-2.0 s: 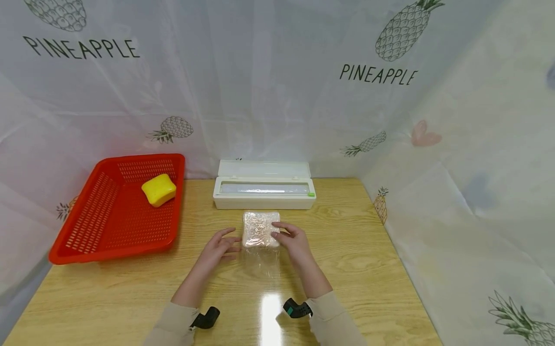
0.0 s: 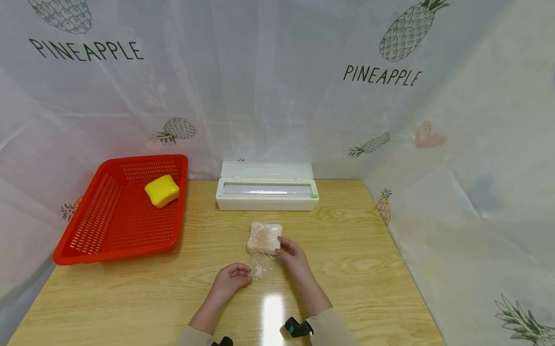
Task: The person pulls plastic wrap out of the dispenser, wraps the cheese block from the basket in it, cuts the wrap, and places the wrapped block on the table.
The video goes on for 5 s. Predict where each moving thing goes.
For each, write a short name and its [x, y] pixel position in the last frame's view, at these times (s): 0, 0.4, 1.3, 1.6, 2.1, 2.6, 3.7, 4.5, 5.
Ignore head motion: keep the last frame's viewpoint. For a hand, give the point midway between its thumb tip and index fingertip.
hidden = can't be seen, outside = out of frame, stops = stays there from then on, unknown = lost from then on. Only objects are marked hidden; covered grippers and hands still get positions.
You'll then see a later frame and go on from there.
left hand: [251, 280] [252, 280] [254, 279] [253, 266] [256, 247] [258, 244] [260, 241] [258, 231] [256, 237]
right hand: [277, 248] [274, 272] [280, 278] [280, 260] [282, 244] [283, 242] [271, 242] [281, 237] [279, 237]

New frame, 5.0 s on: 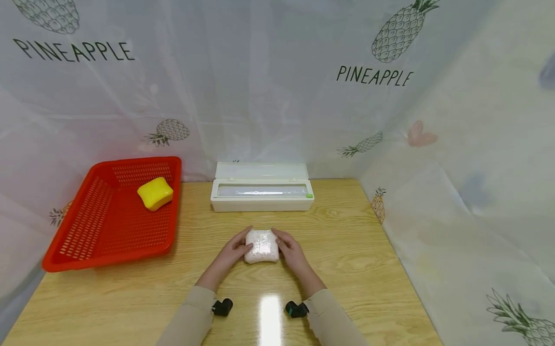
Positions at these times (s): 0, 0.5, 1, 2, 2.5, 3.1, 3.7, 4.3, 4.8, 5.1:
white cheese block in plastic wrap: [261, 246] [261, 247] [261, 248] [262, 245] [262, 246] [267, 246] [312, 240] [353, 235] stops
left hand: [252, 238] [254, 245] [254, 245] [253, 249] [252, 249] [257, 249] [298, 244] [296, 248] [277, 243] [262, 230]
right hand: [275, 238] [267, 245] [267, 245] [265, 247] [264, 249] [270, 250] [318, 245] [361, 240] [363, 239] [359, 231]

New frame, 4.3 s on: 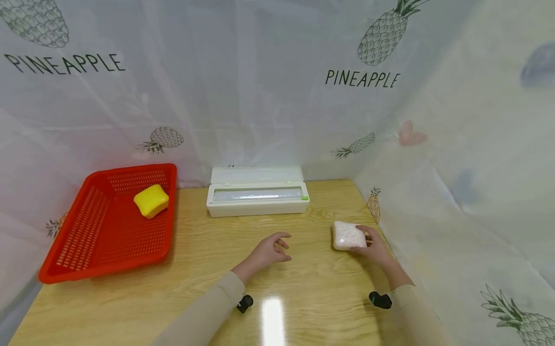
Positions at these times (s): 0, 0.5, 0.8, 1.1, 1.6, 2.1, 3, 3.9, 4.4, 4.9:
left hand: [292, 251] [273, 246] [257, 233] [238, 215] [226, 199] [224, 195] [224, 196] [222, 189] [219, 182] [216, 172]
right hand: [357, 240] [360, 239] [355, 231] [334, 213] [306, 198] [296, 189] [291, 192] [297, 187] [301, 179] [305, 166]

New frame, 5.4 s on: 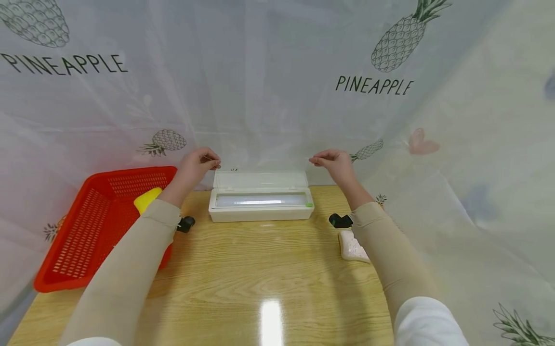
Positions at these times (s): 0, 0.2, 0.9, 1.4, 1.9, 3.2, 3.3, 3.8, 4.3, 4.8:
clear plastic wrap sheet: [264, 178] [264, 175] [266, 164] [267, 170] [269, 183] [262, 156] [261, 158] [266, 186] [264, 214] [266, 236]
left hand: [217, 161] [215, 154] [211, 131] [211, 145] [211, 178] [193, 120] [190, 119] [175, 158] [162, 213] [165, 266]
right hand: [316, 157] [318, 152] [329, 130] [337, 141] [339, 158] [346, 101] [350, 102] [374, 164] [365, 213] [378, 249]

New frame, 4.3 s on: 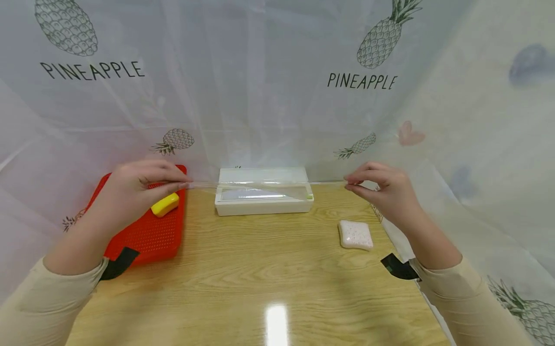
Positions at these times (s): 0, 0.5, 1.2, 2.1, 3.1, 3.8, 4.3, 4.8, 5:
clear plastic wrap sheet: [266, 186] [268, 203] [268, 238] [267, 251] stops
left hand: [183, 188] [187, 230] [200, 294] [218, 304] [201, 268] [159, 189] [161, 203] stops
right hand: [352, 187] [362, 215] [338, 266] [321, 282] [330, 262] [291, 235] [263, 246] [256, 255] [255, 258]

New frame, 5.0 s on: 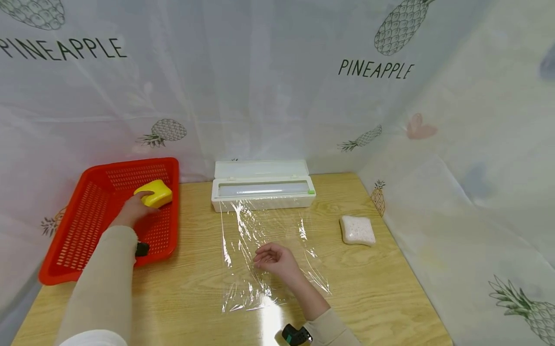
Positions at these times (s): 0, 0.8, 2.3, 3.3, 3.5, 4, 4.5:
yellow cheese block: [154, 194] [150, 179] [265, 247] [270, 258] stops
left hand: [151, 203] [141, 187] [261, 264] [259, 273] [252, 277] [241, 296] [240, 300]
right hand: [256, 263] [261, 246] [279, 257] [288, 271] [300, 271] [304, 280] [305, 286]

